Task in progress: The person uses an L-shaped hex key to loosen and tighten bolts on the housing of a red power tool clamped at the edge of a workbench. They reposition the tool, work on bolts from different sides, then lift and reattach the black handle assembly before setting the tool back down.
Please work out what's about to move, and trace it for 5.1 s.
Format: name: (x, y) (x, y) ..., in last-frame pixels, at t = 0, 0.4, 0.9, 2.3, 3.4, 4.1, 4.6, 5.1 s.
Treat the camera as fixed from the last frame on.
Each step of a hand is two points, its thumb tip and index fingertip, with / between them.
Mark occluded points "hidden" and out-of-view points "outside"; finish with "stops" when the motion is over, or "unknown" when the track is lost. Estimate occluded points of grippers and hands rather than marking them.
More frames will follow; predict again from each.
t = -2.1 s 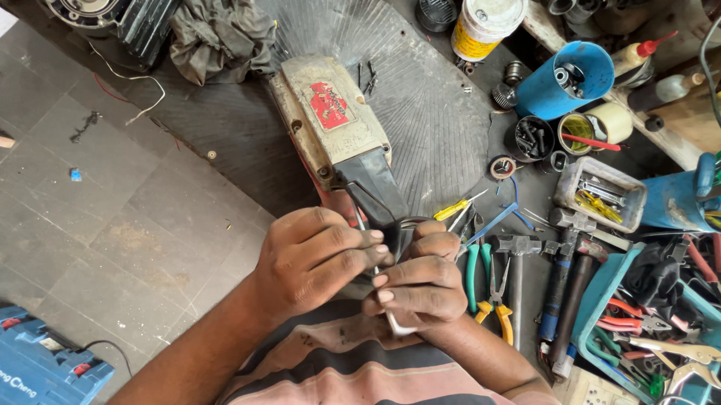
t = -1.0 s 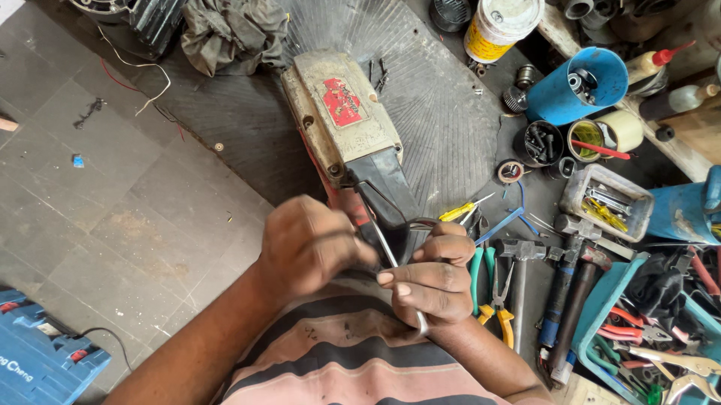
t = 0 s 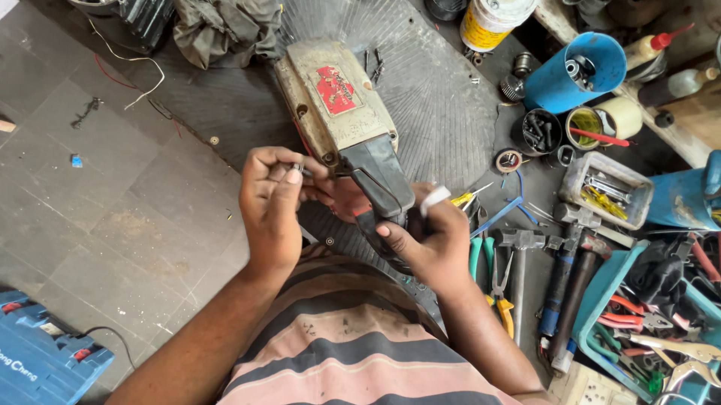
red and beige power tool with black handle: (346, 129) (344, 132) (344, 132) (344, 132) (342, 164) (356, 182) (304, 168) (314, 161)
L-shaped hex key: (433, 200) (462, 298) (506, 154) (378, 312) (417, 250) (458, 252) (411, 221) (376, 247)
small dark bolt: (304, 172) (387, 277) (436, 156) hidden hidden hidden hidden hidden
left hand: (294, 175)/(295, 162) (366, 287)/(359, 272) (360, 266)/(350, 259) (345, 303)/(357, 279) (315, 226)/(350, 187) (352, 200)/(409, 185) (273, 252)/(268, 247) (287, 258)/(308, 259)
right hand: (380, 230)/(398, 195) (402, 284)/(410, 260) (448, 155)/(455, 158) (403, 306)/(408, 299) (368, 248)/(405, 252) (442, 273)/(434, 251) (418, 223)/(401, 204) (443, 208)/(418, 230)

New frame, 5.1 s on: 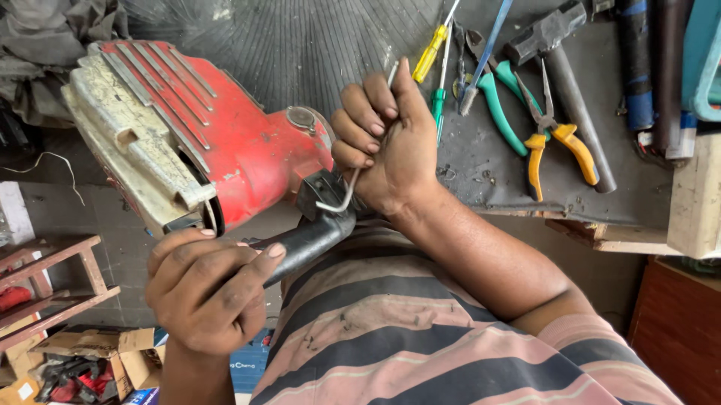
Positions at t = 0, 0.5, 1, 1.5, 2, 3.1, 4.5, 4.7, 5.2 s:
red and beige power tool with black handle: (197, 141) (198, 145) (195, 147) (198, 147) (200, 144) (200, 148) (215, 165) (213, 168) (215, 172)
L-shaped hex key: (358, 169) (358, 171) (355, 172) (347, 182) (354, 173) (351, 184) hidden (374, 164) (455, 111)
left hand: (252, 263)/(273, 250) (236, 272)/(264, 261) (243, 270)/(268, 262) (238, 266)/(268, 258) (240, 267)/(269, 259) (251, 268)/(272, 262) (348, 237)/(341, 233) (364, 257)/(358, 254) (366, 247)/(359, 246)
right hand: (407, 63)/(392, 116) (405, 88)/(383, 111) (411, 71)/(384, 98) (413, 86)/(376, 110) (414, 71)/(387, 93) (430, 87)/(401, 107) (342, 148)/(350, 156) (379, 183)/(365, 176) (441, 129)/(414, 118)

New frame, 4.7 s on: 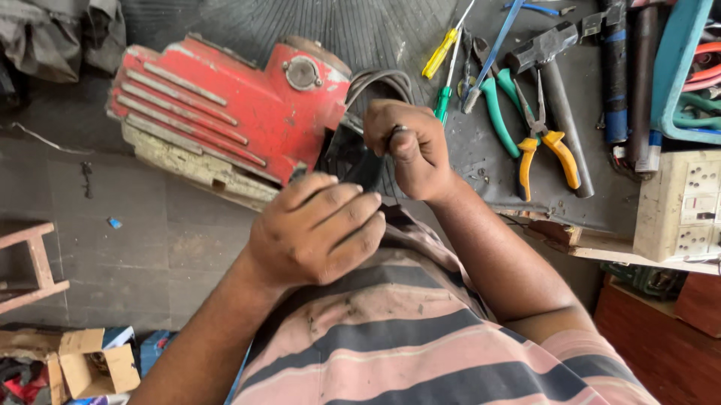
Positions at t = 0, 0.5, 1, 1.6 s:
L-shaped hex key: (397, 133) (472, 94) hidden hidden
left hand: (378, 222)/(373, 217) (381, 212)/(376, 209) (252, 200)/(270, 154) (139, 153)/(119, 125)
right hand: (406, 143)/(382, 150) (461, 105)/(430, 101) (357, 181)/(360, 140) (357, 170)/(372, 142)

